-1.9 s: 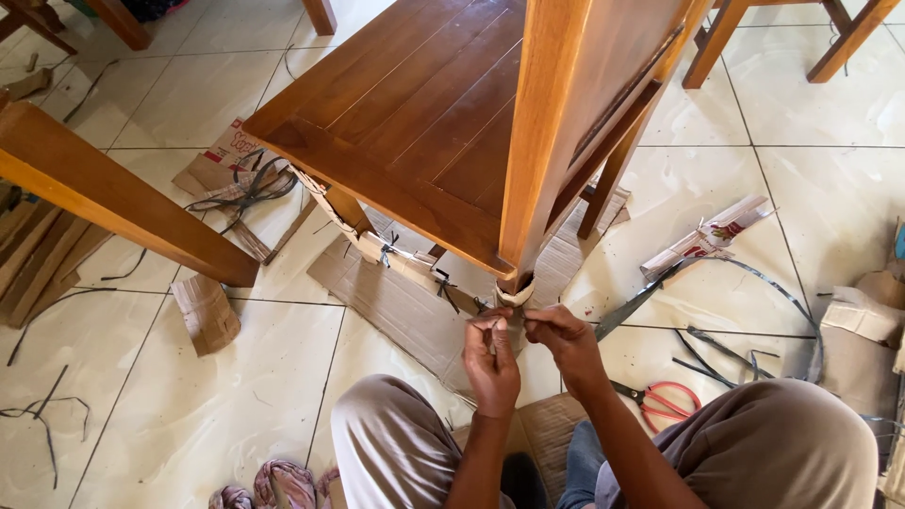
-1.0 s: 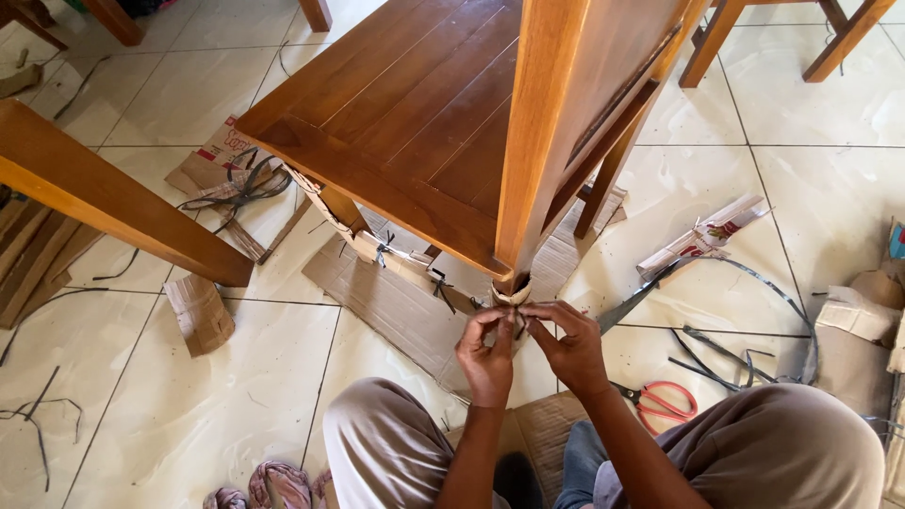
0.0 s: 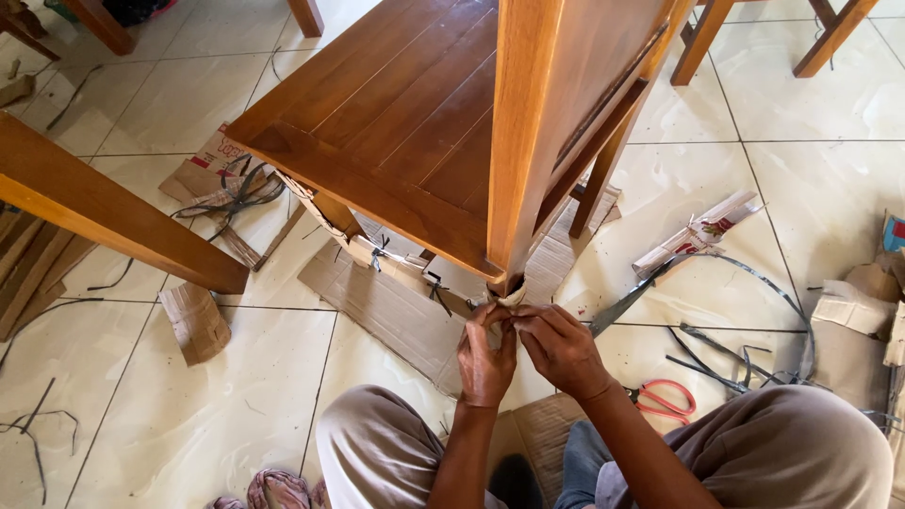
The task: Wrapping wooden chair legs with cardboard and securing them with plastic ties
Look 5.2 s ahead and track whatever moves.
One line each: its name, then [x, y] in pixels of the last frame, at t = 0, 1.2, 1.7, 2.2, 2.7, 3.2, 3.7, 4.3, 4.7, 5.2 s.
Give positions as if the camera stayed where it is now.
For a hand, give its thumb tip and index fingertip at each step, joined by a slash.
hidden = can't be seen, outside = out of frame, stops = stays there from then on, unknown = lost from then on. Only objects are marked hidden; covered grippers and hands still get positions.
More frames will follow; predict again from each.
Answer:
left hand: [511, 321]/[499, 308] [500, 319]/[495, 320] [503, 324]/[504, 317] [501, 321]/[501, 319] [490, 312]/[491, 309] [495, 312]/[495, 315] [495, 310]/[496, 313] [536, 371]/[532, 371] [575, 387]/[571, 387] [616, 423]/[613, 423]
right hand: [519, 321]/[515, 326] [517, 319]/[509, 315] [518, 323]/[509, 322] [518, 325]/[514, 325] [531, 320]/[527, 317] [524, 332]/[524, 337] [525, 340]/[529, 350] [546, 386]/[552, 387] [585, 402]/[593, 404] [627, 448]/[632, 447]

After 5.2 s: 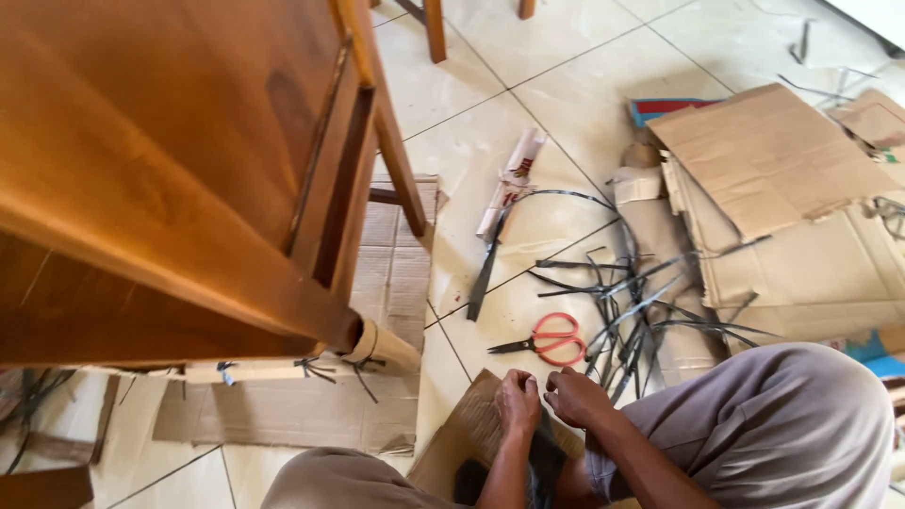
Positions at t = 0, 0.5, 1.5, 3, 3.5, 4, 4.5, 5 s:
black plastic tie: hidden hidden [608, 300] [483, 364] [436, 390] [398, 369] stops
thin black plastic strip: hidden hidden hidden [512, 366] [496, 332] [468, 422] stops
left hand: [531, 380]/[529, 381] [538, 393]/[537, 393] [543, 399]/[542, 398] [445, 360]/[453, 348] [450, 389]/[410, 393] [407, 375]/[363, 359] [402, 372]/[374, 354] [401, 373]/[374, 357]
right hand: [548, 396]/[551, 392] [598, 331]/[606, 315] [618, 296]/[611, 285] [538, 370]/[544, 370] [506, 340]/[499, 335] [401, 367]/[396, 339] [408, 367]/[408, 352] [413, 363]/[413, 360]

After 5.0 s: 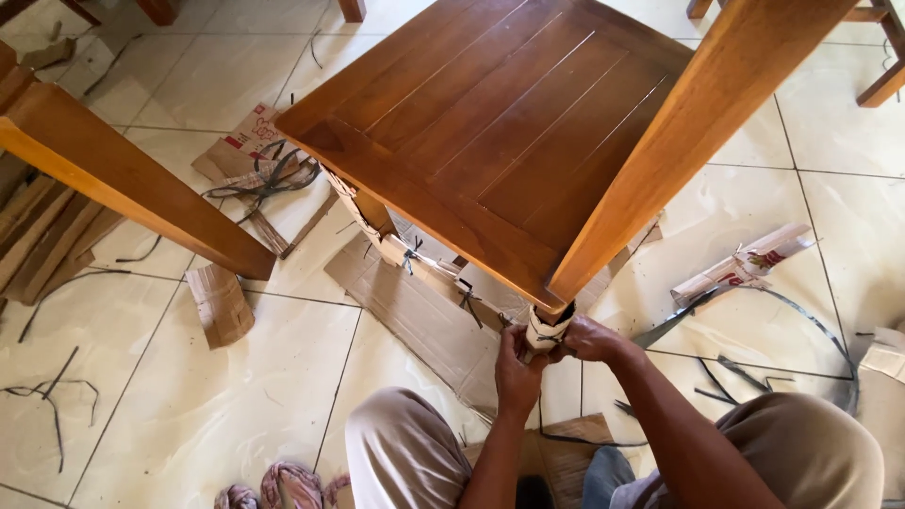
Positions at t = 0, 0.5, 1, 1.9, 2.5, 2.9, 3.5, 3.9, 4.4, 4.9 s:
black plastic tie: [544, 352] [545, 353] [539, 349] [530, 344] [525, 359] [534, 365] [549, 365] [545, 366] [539, 361] [532, 361]
left hand: [547, 359]/[532, 329] [556, 356]/[535, 328] [554, 353]/[531, 329] [518, 327]/[519, 316] [518, 360]/[524, 352] [525, 362]/[532, 360] [543, 361]/[548, 360] [544, 362]/[539, 361] [541, 371]/[541, 363] [538, 376]/[540, 373]
right hand: [553, 358]/[551, 355] [560, 348]/[564, 332] [561, 324]/[553, 317] [550, 365]/[546, 342] [550, 349]/[550, 318] [565, 355]/[565, 347] [554, 379]/[554, 377] [548, 387]/[549, 384] [541, 364]/[543, 361] [533, 364]/[537, 363]

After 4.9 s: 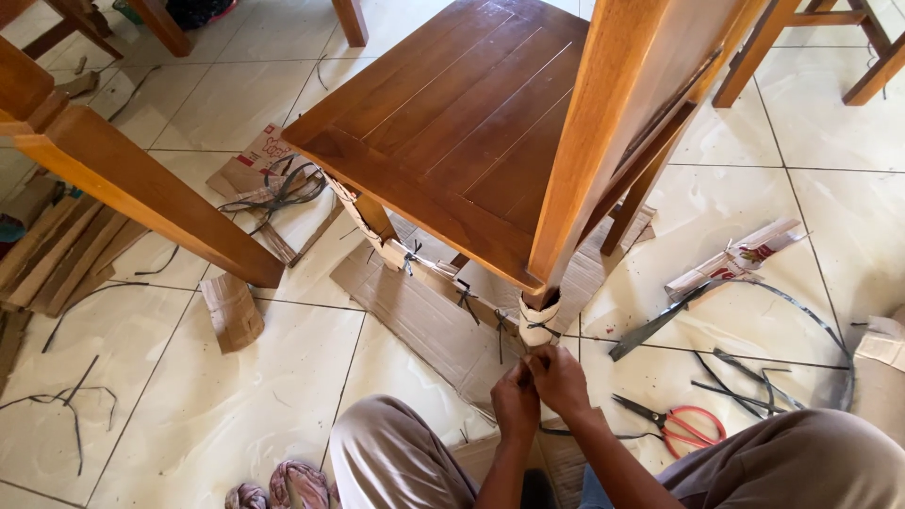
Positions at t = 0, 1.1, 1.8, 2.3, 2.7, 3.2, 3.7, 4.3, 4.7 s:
left hand: [533, 370]/[535, 368] [529, 372]/[529, 372] [517, 359]/[527, 360] [523, 358]/[528, 358] [527, 362]/[529, 362] [525, 369]/[525, 364] [506, 345]/[514, 356] [506, 347]/[512, 353] [504, 334]/[505, 339]
right hand: [529, 361]/[533, 360] [540, 375]/[543, 366] [542, 379]/[533, 361] [546, 370]/[545, 356] [538, 371]/[533, 357] [531, 371]/[528, 363] [533, 360]/[538, 360] [554, 361]/[553, 350] [556, 352]/[548, 348]

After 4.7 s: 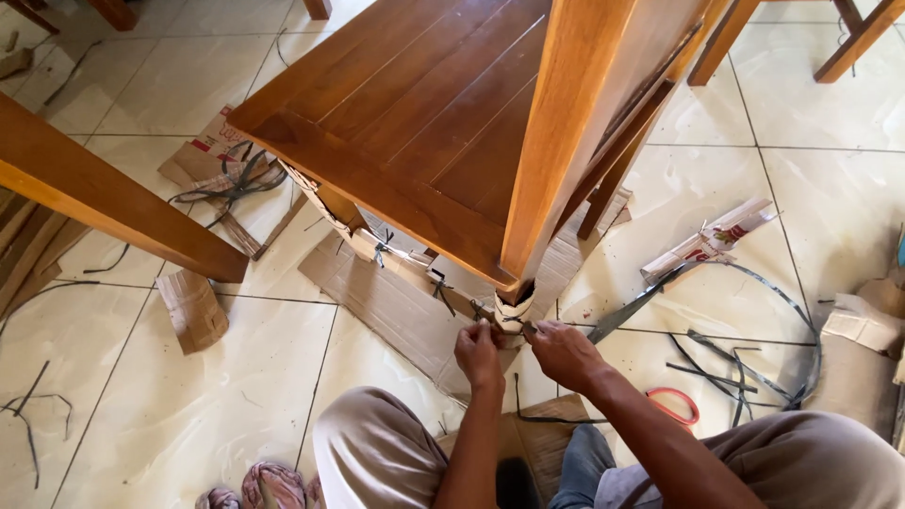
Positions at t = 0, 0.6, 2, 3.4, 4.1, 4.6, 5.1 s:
left hand: [484, 321]/[485, 326] [482, 330]/[482, 334] [487, 341]/[491, 347] [505, 340]/[505, 343] [503, 341]/[503, 345] [503, 341]/[501, 347] [505, 349]/[502, 345]
right hand: [536, 339]/[528, 334] [541, 347]/[527, 341] [537, 357]/[530, 352] [515, 347]/[511, 336] [513, 348]/[516, 342] [512, 352]/[511, 338] [508, 350]/[508, 339]

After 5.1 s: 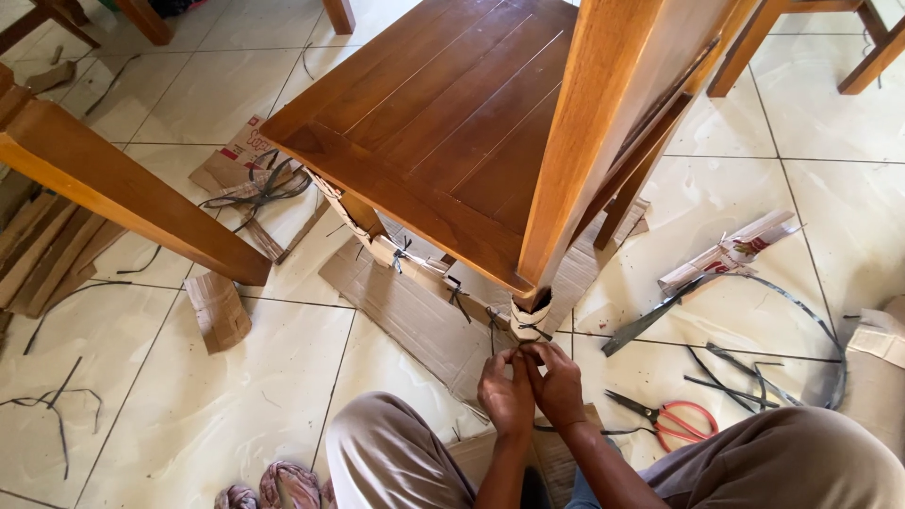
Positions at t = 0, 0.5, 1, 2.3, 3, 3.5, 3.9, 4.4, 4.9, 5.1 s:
right hand: [523, 359]/[523, 348] [526, 359]/[523, 351] [528, 359]/[523, 353] [539, 354]/[537, 351] [542, 358]/[538, 351] [542, 358]/[545, 354] [531, 365]/[533, 370] [534, 371]/[536, 374] [533, 372]/[535, 373] [535, 384]/[534, 385]

